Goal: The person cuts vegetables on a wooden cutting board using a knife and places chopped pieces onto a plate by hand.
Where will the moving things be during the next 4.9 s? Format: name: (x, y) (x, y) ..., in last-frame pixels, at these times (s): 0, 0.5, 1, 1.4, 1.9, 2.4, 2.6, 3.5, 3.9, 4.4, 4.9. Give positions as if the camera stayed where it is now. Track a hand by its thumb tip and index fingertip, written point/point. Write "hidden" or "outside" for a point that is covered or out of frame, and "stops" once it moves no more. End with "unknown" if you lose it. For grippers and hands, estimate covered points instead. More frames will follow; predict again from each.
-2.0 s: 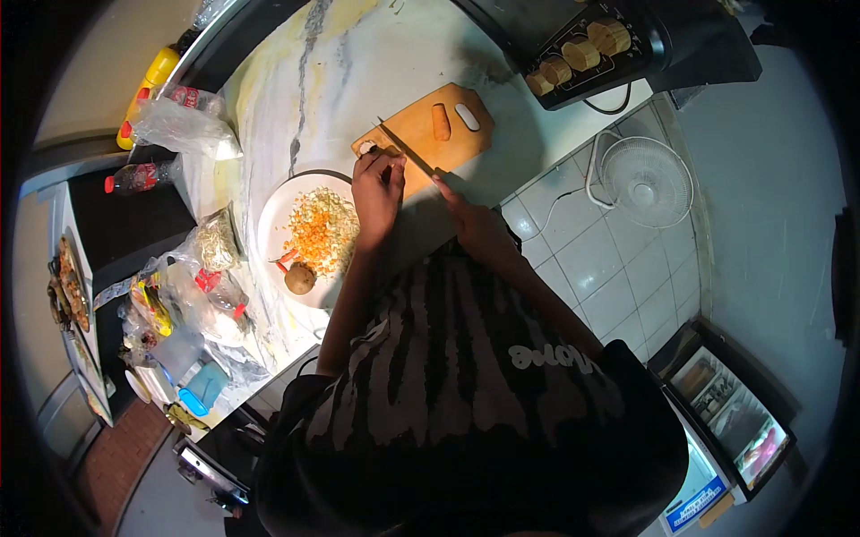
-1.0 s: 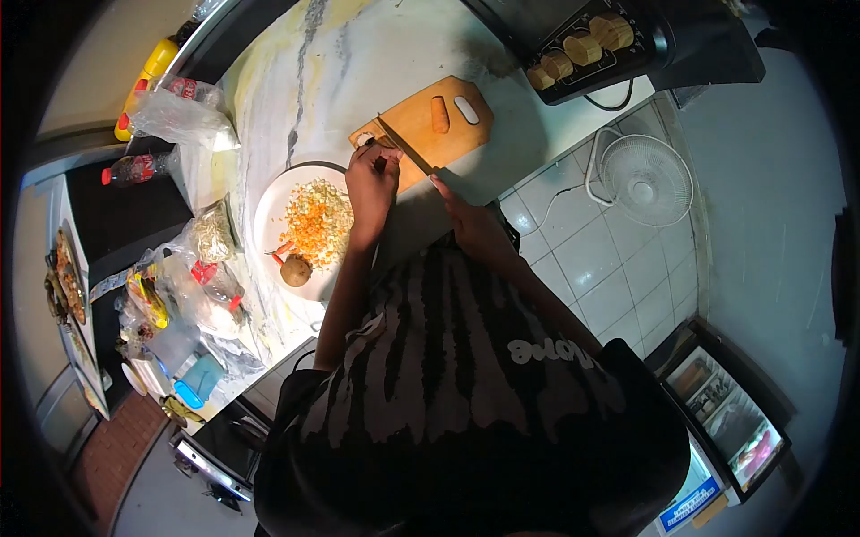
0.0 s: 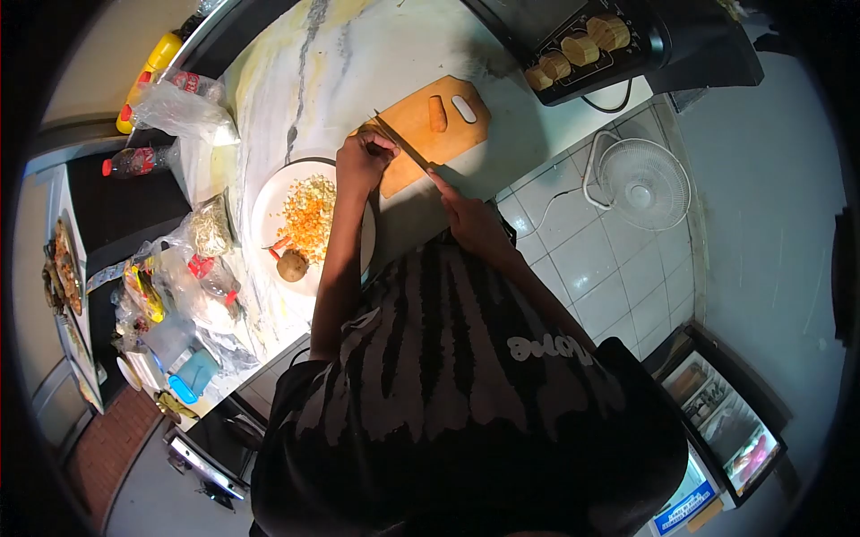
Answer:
large kitchen knife: (411, 153) (414, 158) (409, 157) (417, 166) (433, 174) (451, 181) (462, 172) (448, 158) (418, 159) (414, 157) (420, 153)
left hand: (395, 148)/(389, 145) (394, 147)/(389, 145) (385, 160)/(382, 145) (387, 170)/(393, 145) (397, 154)/(399, 145) (395, 143)/(395, 135) (393, 145)/(396, 132) (398, 149)/(394, 142) (395, 150)/(392, 143) (397, 147)/(392, 142) (409, 159)/(397, 145)
right hand: (444, 197)/(433, 168) (448, 196)/(436, 168) (450, 198)/(435, 170) (456, 201)/(440, 176) (463, 200)/(449, 177) (492, 219)/(482, 192) (498, 218)/(490, 191) (475, 206)/(467, 180) (449, 202)/(436, 175) (446, 198)/(432, 171) (454, 191)/(440, 168)

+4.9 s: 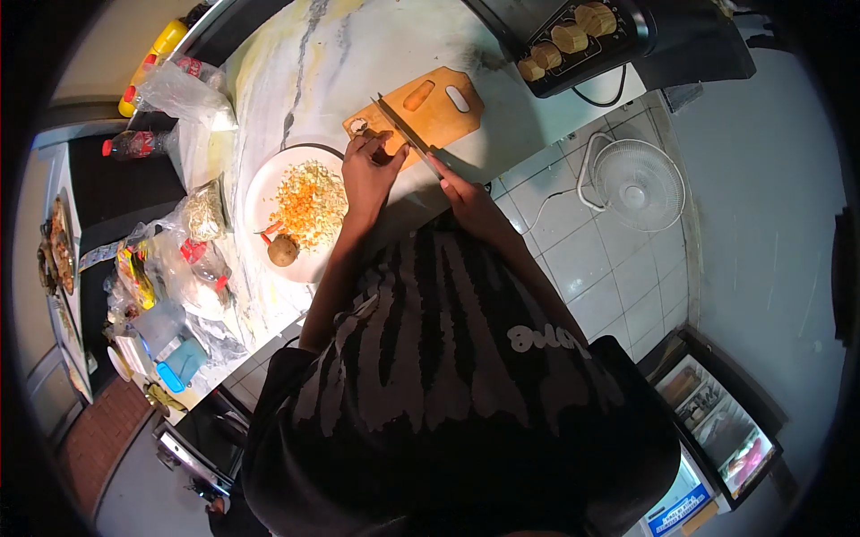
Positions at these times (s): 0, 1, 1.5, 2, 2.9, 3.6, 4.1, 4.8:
large kitchen knife: (413, 138) (420, 146) (415, 147) (409, 150) (414, 143) (432, 137) (417, 156) (358, 206)
bunch of small carrot bits: (394, 144) (392, 146) (389, 144) (382, 141) (385, 137) (387, 135) (387, 141) (300, 209)
left hand: (401, 145)/(391, 132) (401, 143)/(396, 133) (399, 143)/(394, 136) (392, 146)/(388, 137) (390, 140)/(386, 136) (392, 135)/(384, 112) (382, 136)/(380, 123) (345, 212)/(295, 201)
right hand: (445, 175)/(432, 154) (450, 187)/(438, 158) (450, 191)/(437, 164) (444, 192)/(429, 166) (445, 182)/(435, 157) (463, 161)/(462, 157) (447, 175)/(447, 174) (392, 209)/(395, 212)

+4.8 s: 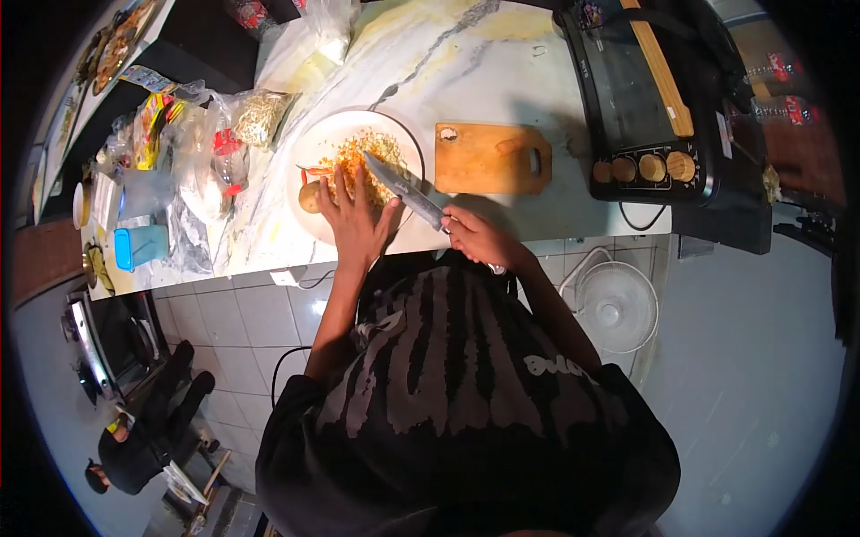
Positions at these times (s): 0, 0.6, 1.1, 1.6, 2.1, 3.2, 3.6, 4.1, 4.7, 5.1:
large kitchen knife: (414, 200) (431, 201) (510, 178) (536, 193) (509, 204) (412, 212) (429, 230) (452, 206) (476, 190) (560, 168)
left hand: (400, 198)/(362, 161) (403, 199)/(380, 161) (360, 144)/(340, 138) (460, 183)/(454, 171) (470, 176)/(468, 169) (440, 224)/(396, 193) (396, 204)/(355, 182) (387, 188)/(367, 166) (409, 145)/(406, 133) (512, 140)/(512, 116)
right hand: (444, 219)/(440, 223) (474, 226)/(452, 202) (524, 215)/(522, 190) (560, 238)/(553, 205) (540, 230)/(526, 208) (467, 245)/(445, 217) (475, 257)/(452, 228) (474, 246)/(465, 209) (502, 227)/(493, 195) (548, 209)/(557, 193)

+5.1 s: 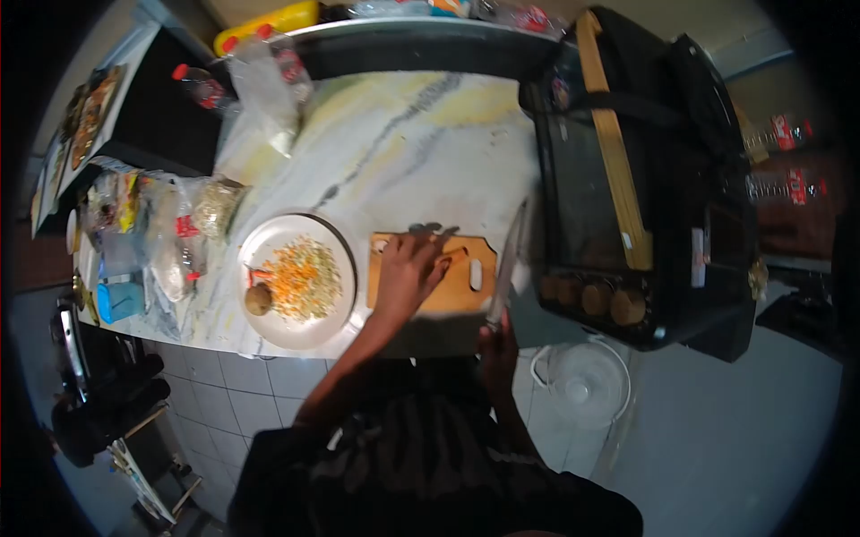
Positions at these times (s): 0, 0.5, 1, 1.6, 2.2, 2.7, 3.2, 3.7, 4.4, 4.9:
large kitchen knife: (504, 279) (432, 288) (415, 288) (417, 285) (414, 271) (412, 263) (423, 293) (473, 269) (417, 279) (355, 280)
thick carrot chunk: (454, 254) (414, 254) (402, 260) (403, 263) (401, 263) (402, 259) (384, 250) (440, 271) stops
thin carrot slice: hidden hidden hidden hidden hidden hidden hidden hidden (393, 302) (337, 314)
left hand: (443, 260)/(443, 234) (412, 262)/(420, 246) (406, 264)/(409, 249) (407, 268)/(411, 250) (407, 269)/(410, 252) (409, 264)/(412, 247) (378, 256)/(380, 242) (419, 275)/(428, 248) (378, 310)/(385, 298) (333, 324)/(330, 315)
right hand: (484, 326)/(500, 305) (444, 343)/(449, 316) (430, 348)/(429, 315) (427, 346)/(431, 308) (424, 342)/(430, 297) (425, 325)/(423, 292) (434, 334)/(444, 308) (451, 301)/(461, 295) (399, 311)/(399, 299) (344, 312)/(346, 301)

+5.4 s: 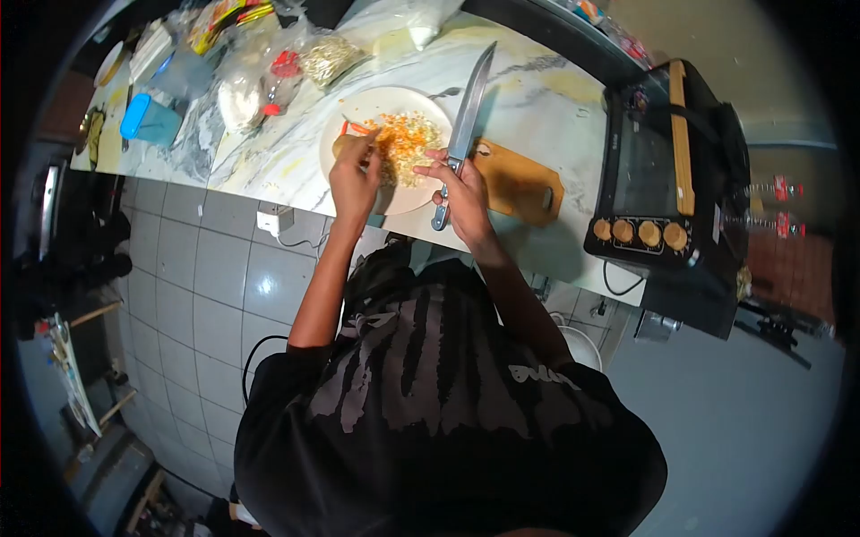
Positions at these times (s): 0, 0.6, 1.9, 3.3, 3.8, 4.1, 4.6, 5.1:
large kitchen knife: (465, 128) (580, 273) (620, 245) (659, 225) stops
thin carrot slice: (372, 138) hidden (501, 204) (497, 199) (497, 199) (498, 200) (499, 199) hidden
left hand: (381, 149)/(383, 139) (513, 218)/(519, 207) (510, 209)/(511, 200) (505, 202)/(511, 194) stops
right hand: (438, 158)/(438, 150) (548, 299)/(545, 290) (595, 251)/(583, 249) (653, 247)/(686, 239) (653, 246)/(684, 241) (655, 246)/(685, 240) (657, 240)/(684, 240) (655, 251)/(686, 239)

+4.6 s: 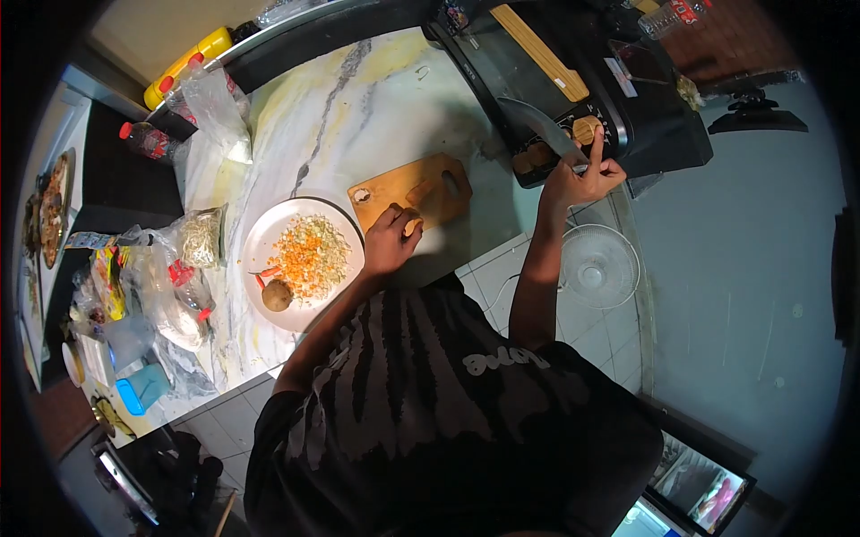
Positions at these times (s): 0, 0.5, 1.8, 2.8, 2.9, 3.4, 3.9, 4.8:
large kitchen knife: (556, 137) (559, 133) (527, 158) (523, 160) (523, 159) (534, 145) (522, 162) (491, 179)
right hand: (573, 142)/(598, 126) (580, 154)/(599, 123) (546, 150)/(570, 137) (545, 150)/(571, 137) (546, 150)/(571, 137) (545, 142)/(571, 148) (545, 149)/(575, 141) (515, 174)/(543, 157)

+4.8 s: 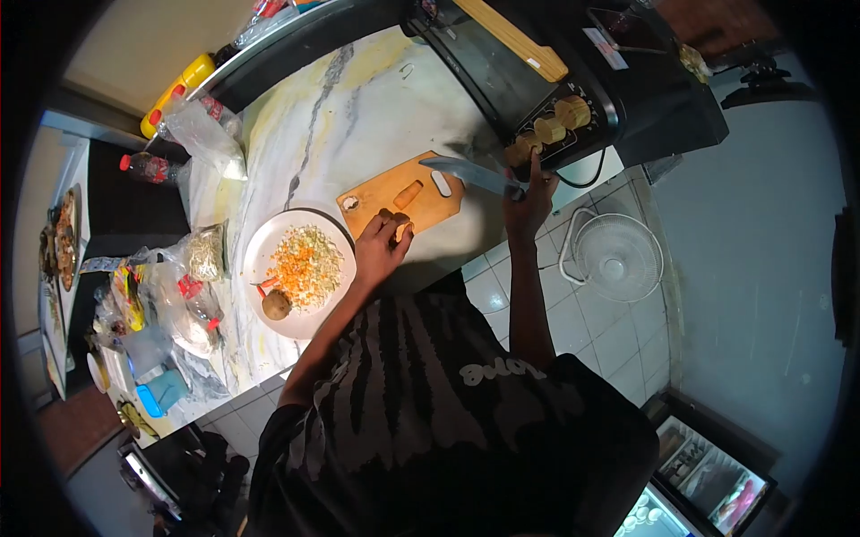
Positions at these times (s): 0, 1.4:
large kitchen knife: (480, 176) (477, 205)
right hand: (506, 168)/(533, 146) (500, 215)/(497, 183)

